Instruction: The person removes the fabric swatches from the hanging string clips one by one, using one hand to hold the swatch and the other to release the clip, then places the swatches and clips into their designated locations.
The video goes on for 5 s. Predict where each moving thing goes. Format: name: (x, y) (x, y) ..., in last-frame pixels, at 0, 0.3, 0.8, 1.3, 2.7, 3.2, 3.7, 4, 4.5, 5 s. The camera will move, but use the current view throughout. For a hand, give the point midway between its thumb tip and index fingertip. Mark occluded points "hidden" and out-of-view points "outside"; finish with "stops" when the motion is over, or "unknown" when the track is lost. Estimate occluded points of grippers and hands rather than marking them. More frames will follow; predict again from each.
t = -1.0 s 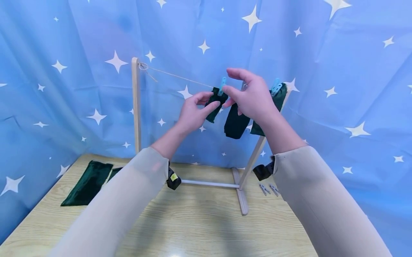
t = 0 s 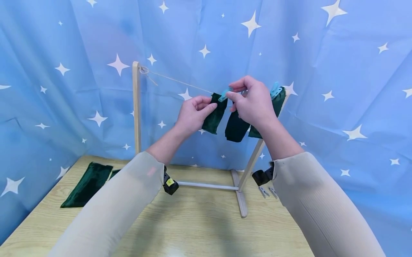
small narrow green fabric swatch: (215, 116) (214, 115) (210, 126) (178, 150) (144, 193) (153, 200) (149, 205) stops
turquoise clothespin: (225, 95) (234, 91) (266, 114) (278, 182) (259, 199) stops
left hand: (221, 103) (219, 104) (214, 111) (186, 136) (151, 179) (160, 187) (156, 189) (157, 191) (158, 193) (158, 195)
right hand: (233, 90) (244, 87) (278, 112) (289, 178) (267, 202) stops

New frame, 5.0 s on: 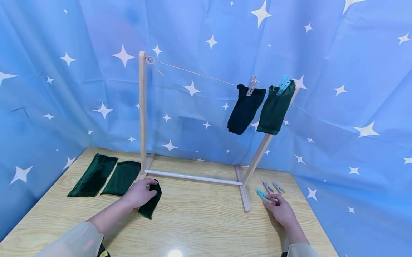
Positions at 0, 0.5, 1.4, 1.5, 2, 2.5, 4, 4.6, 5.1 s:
left hand: (162, 188) (160, 192) (156, 201) (156, 201) (156, 199) (158, 190) (219, 145) (239, 111) (248, 100)
right hand: (271, 199) (271, 199) (271, 199) (271, 199) (272, 199) (273, 199) (287, 133) (272, 87) (260, 77)

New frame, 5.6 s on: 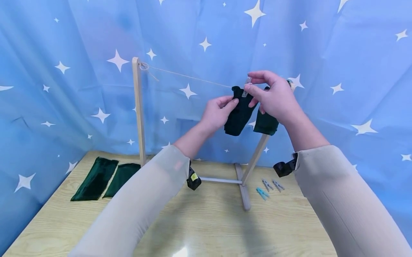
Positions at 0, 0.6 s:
right hand: (250, 81) (260, 80)

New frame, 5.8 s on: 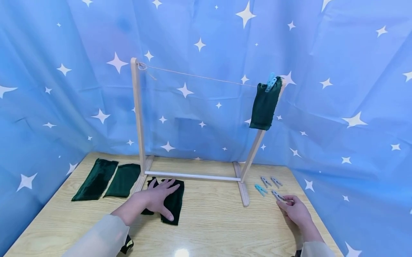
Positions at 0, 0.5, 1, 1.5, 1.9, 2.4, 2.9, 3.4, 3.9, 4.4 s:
left hand: (182, 201) (184, 197) (192, 186) (213, 169) (237, 147) (256, 116) (263, 96) (269, 99) stops
right hand: (286, 199) (286, 199) (293, 195) (301, 166) (301, 129) (298, 91) (291, 75) (290, 69) (278, 73) (281, 72)

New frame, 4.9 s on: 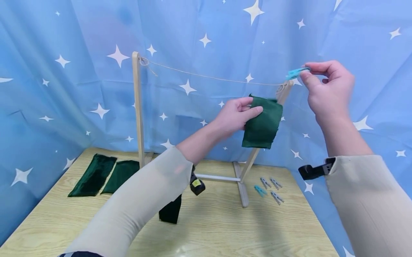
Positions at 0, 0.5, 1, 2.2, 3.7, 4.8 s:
wide green fabric swatch: (263, 123) (233, 153) (211, 182) (207, 199) (199, 203) hidden
turquoise clothespin: (297, 73) (301, 130) (296, 178) (288, 200) stops
left hand: (266, 104) (239, 137) (215, 166) (211, 185) (208, 209) unknown
right hand: (307, 68) (312, 127) (306, 176) (299, 203) stops

